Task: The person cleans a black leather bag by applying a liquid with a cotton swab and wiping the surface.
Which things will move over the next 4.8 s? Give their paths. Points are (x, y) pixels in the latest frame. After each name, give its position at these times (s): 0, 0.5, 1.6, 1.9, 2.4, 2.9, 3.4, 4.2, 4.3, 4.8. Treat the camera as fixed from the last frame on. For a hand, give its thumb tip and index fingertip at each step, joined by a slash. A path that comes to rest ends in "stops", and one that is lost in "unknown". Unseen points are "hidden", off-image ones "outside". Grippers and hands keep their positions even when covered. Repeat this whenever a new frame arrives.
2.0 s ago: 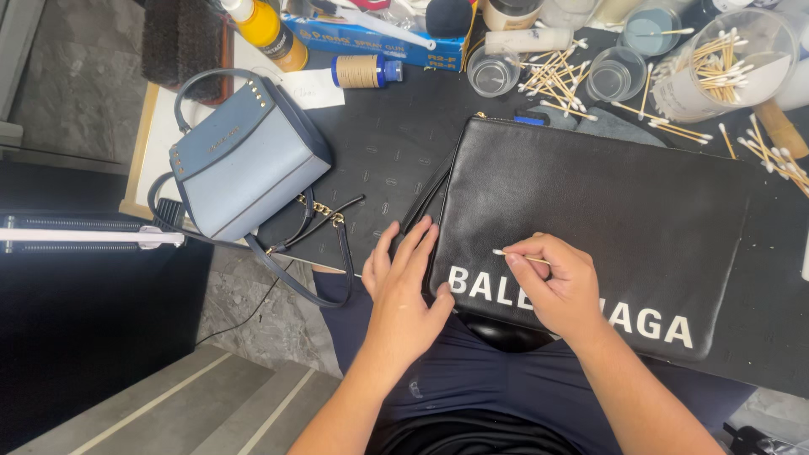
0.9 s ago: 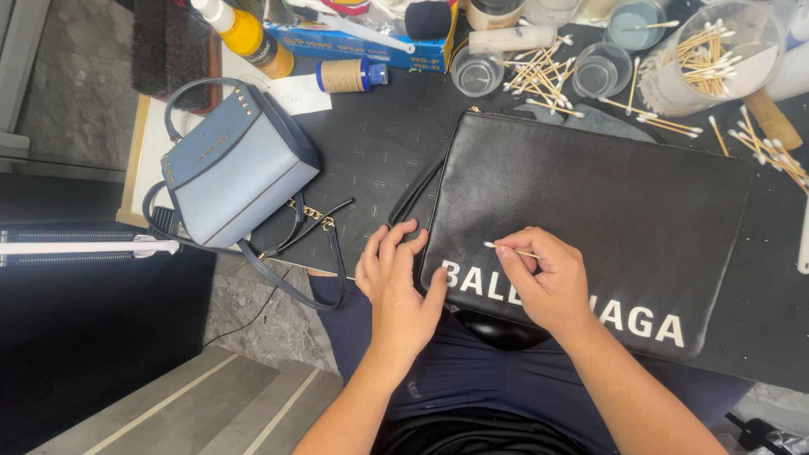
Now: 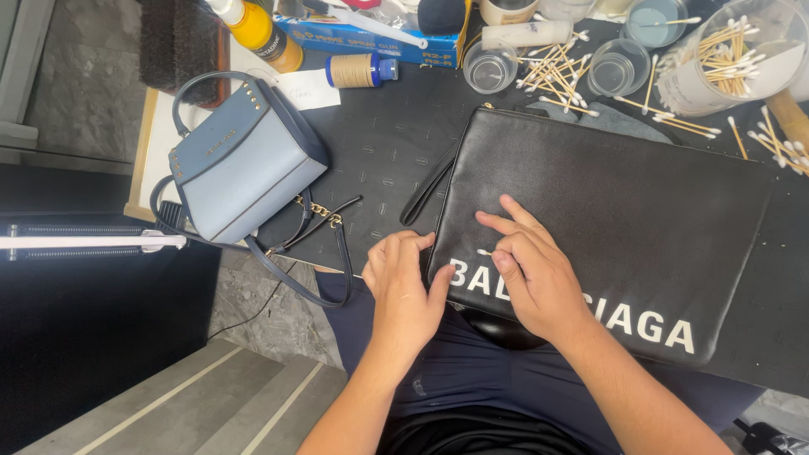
left hand: (453, 272)/(430, 239) (451, 276)/(432, 241) (456, 268)/(430, 239) (458, 274)/(433, 240) (460, 271)/(434, 239) (463, 277)/(433, 240) (463, 272)/(431, 245) (459, 286)/(432, 243) (453, 294)/(431, 242) (430, 240)/(426, 235)

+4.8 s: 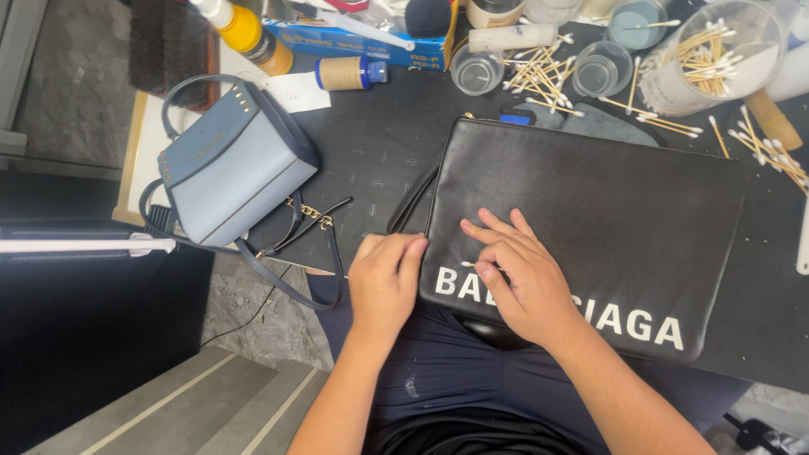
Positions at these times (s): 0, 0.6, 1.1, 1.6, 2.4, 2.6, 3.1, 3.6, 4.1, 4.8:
wooden cotton swab: (487, 265) (497, 263) (523, 249) (511, 175) (492, 64) (484, 63) (471, 235) (463, 259) (457, 267) (454, 268)
left hand: (423, 241)/(419, 236) (448, 318)/(437, 289) (406, 234)/(412, 238) (393, 222)/(399, 233) (396, 225)/(399, 237) (398, 223)/(400, 236) (399, 219)/(401, 230) (428, 292)/(429, 249) (428, 296)/(433, 249) (431, 311)/(438, 251)
right hand: (478, 262)/(484, 271) (485, 263)/(488, 264) (511, 254)/(515, 247) (518, 84)/(530, 82) (481, 68)/(487, 58) (479, 68)/(485, 58) (475, 238)/(479, 231) (458, 268)/(464, 262) (454, 276)/(457, 269) (453, 278)/(454, 271)

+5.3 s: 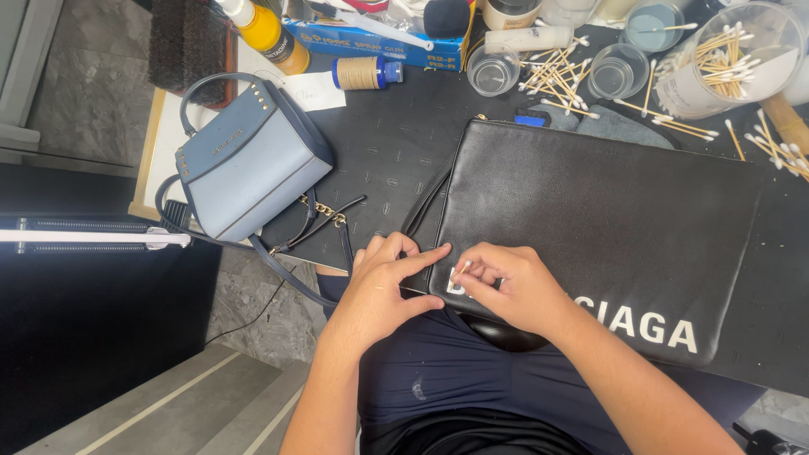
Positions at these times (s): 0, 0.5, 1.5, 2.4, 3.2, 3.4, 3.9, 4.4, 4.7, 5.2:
wooden cotton swab: (460, 272) (459, 275) (472, 269) (470, 289) (470, 294) (472, 298) (473, 301) (462, 298) (480, 273) (465, 256)
right hand: (460, 280)/(461, 273) (457, 280)/(461, 272) (467, 274)/(476, 270) (462, 290)/(477, 296) (461, 290)/(474, 296) (460, 290)/(474, 298) (461, 293)/(473, 300) (456, 295)/(468, 307) (477, 275)/(492, 276) (466, 261)/(472, 257)

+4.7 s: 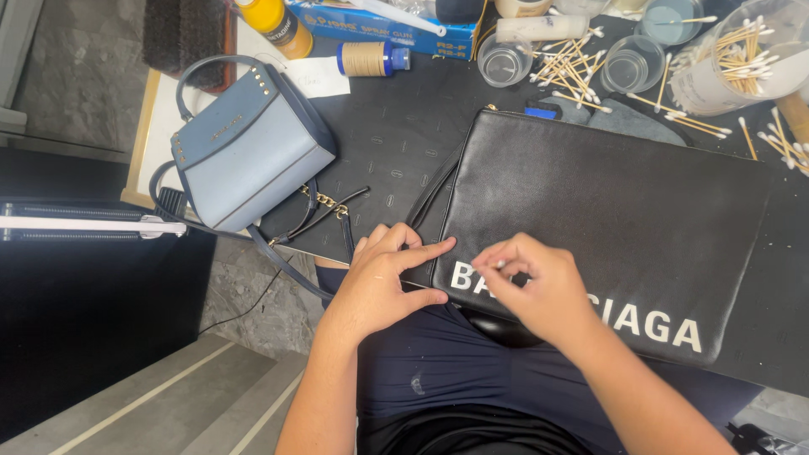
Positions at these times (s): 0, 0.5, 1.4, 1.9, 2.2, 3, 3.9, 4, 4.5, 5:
wooden cotton swab: (484, 268) (470, 250) (468, 252) (466, 254) (463, 266) (457, 265) (451, 273) (453, 273) (453, 278) (452, 281)
right hand: (482, 270)/(497, 271) (470, 256)/(477, 251) (466, 262)/(474, 258) (463, 264)/(469, 255) (460, 270)/(463, 261) (455, 274)/(457, 261) (455, 276)/(454, 271) (451, 277)/(452, 274) (458, 277)/(457, 275) (451, 279)/(450, 275)

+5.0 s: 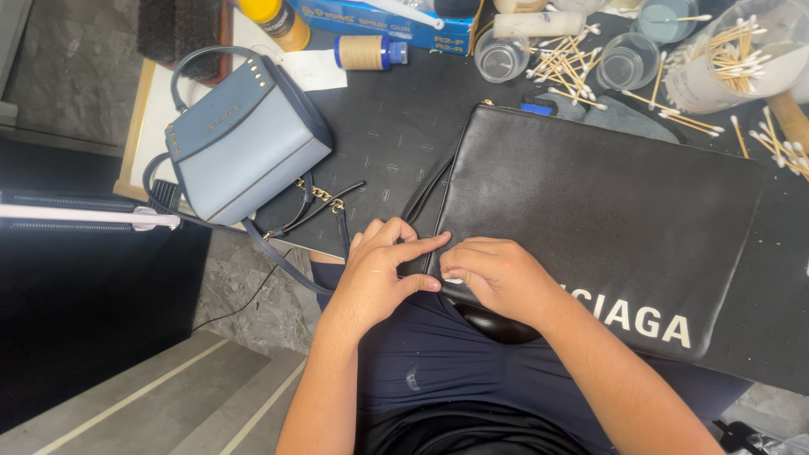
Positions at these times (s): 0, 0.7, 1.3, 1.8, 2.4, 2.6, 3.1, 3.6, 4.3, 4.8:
black leather Balenciaga pouch: (594, 229) (603, 233) (598, 234) (606, 239) (583, 240) (600, 245) (603, 233) stops
wooden cotton swab: (450, 276) (727, 278) (788, 292) (758, 271) (595, 100) stops
wooden cotton swab: hidden hidden hidden hidden hidden hidden hidden hidden outside (527, 36)
left hand: (440, 293)/(447, 239) (463, 277)/(441, 216) (469, 248)/(448, 204) (458, 222)/(449, 199) (521, 180)/(477, 107) (521, 169)/(492, 104) (490, 137)/(487, 108) stops
right hand: (449, 273)/(449, 269) (720, 273)/(731, 281) (808, 289)/outside (759, 266)/(771, 267) (731, 89)/(745, 72) (716, 84)/(726, 51) (701, 66)/(690, 56) (705, 74)/(691, 60) (785, 12)/(791, 3) (536, 26)/(545, 14)

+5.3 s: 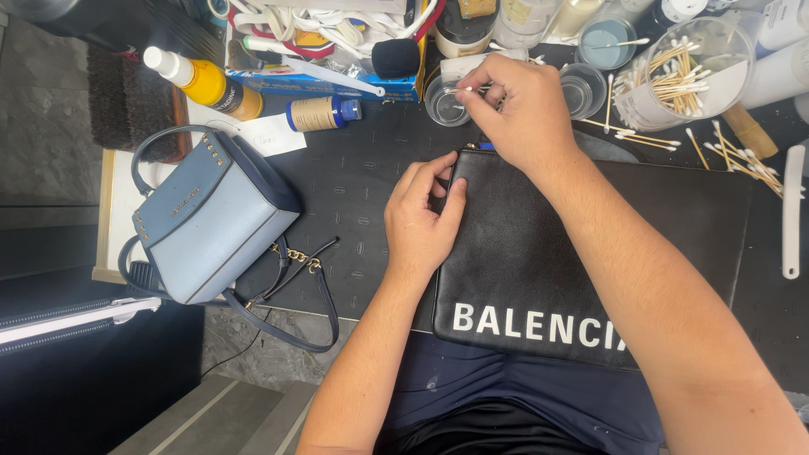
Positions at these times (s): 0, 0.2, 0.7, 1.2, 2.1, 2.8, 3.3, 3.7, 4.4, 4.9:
wooden cotton swab: (464, 97) (479, 92) (525, 316) (495, 312) (484, 310) (476, 310) (494, 306) (489, 308) (481, 310) (481, 308)
left hand: (462, 183)/(454, 156) (462, 183)/(454, 155) (453, 211)/(452, 187) (451, 315)/(455, 295) (470, 344)/(459, 299) stops
right hand: (463, 92)/(471, 89) (480, 93)/(487, 89) (535, 329)/(544, 331) (506, 319)/(498, 314) (490, 322)/(489, 311) (485, 323)/(482, 311) (501, 309)/(495, 304) (493, 314)/(490, 310) (488, 325)/(484, 312) (486, 319)/(485, 311)

